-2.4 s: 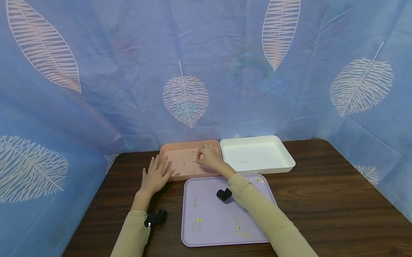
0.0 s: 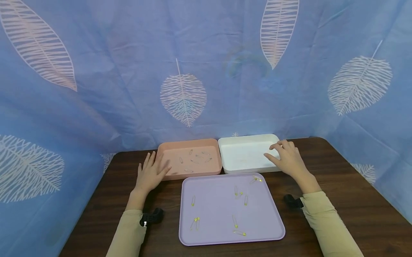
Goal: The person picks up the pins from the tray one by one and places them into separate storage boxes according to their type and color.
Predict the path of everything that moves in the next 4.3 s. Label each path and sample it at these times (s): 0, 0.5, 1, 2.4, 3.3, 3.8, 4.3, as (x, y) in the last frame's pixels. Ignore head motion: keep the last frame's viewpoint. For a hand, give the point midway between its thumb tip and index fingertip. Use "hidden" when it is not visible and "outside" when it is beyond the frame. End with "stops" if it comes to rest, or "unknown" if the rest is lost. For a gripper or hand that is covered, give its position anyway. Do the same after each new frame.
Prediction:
gold safety pin: (194, 201) (194, 201) (194, 201) (194, 201) (196, 199) (200, 192) (205, 181)
left hand: (171, 159) (172, 155) (188, 174) (198, 199) (195, 201) (198, 192) (204, 182)
right hand: (273, 153) (282, 152) (284, 154) (282, 157) unknown

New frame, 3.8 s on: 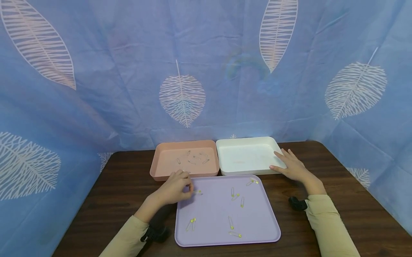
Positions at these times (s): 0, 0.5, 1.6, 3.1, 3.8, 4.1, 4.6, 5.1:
gold safety pin: (197, 193) (202, 182) (221, 152) hidden hidden (228, 155) stops
left hand: (195, 193) (201, 183) (221, 154) (232, 144) (233, 148) (232, 153) (230, 167) (236, 183)

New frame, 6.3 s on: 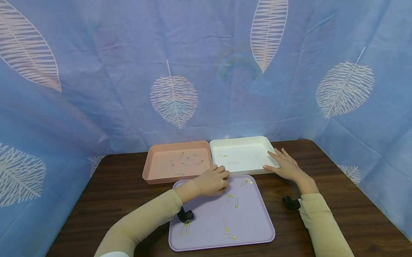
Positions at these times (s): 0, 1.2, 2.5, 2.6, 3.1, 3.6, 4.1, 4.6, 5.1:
gold safety pin: hidden (226, 181) (233, 152) (234, 151) (237, 151) (240, 166) stops
left hand: (228, 190) (224, 182) (233, 156) (234, 155) (237, 154) (238, 154) (237, 157) (237, 164) (243, 175)

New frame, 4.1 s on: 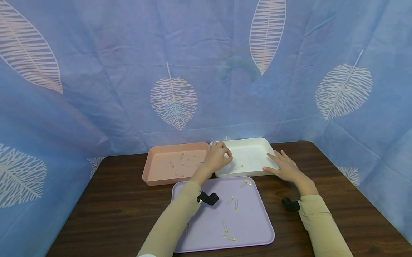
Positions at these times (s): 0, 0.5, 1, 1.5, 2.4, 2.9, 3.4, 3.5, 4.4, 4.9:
gold safety pin: (230, 200) (230, 200) (230, 200) (230, 200) (230, 200) (231, 198) (230, 190) (230, 187) (229, 166) hidden
left hand: (236, 158) (236, 165) (242, 176) (241, 189) (236, 200) (230, 197) (230, 190) (230, 188) (232, 165) (230, 161)

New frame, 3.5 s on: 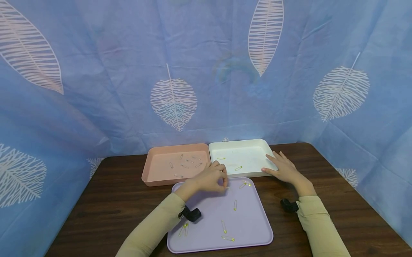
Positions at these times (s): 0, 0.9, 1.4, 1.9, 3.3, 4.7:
gold safety pin: (229, 188) (228, 167) hidden hidden (226, 165) (226, 165)
left hand: (229, 188) (231, 166) (229, 162) (229, 161) (210, 169) (191, 217)

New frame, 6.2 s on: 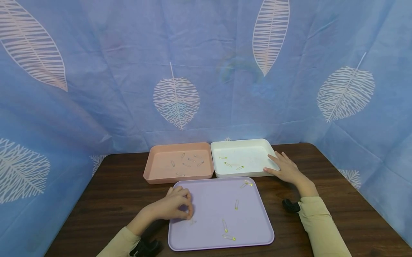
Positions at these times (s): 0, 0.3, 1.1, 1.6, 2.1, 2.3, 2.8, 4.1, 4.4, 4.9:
gold safety pin: (192, 221) (196, 211) (213, 177) (220, 162) (224, 151) (225, 149) (225, 148) (222, 155) stops
left hand: (194, 219) (197, 209) (213, 177) (222, 162) (225, 152) (226, 150) (228, 148) (228, 149) (227, 149) (222, 155)

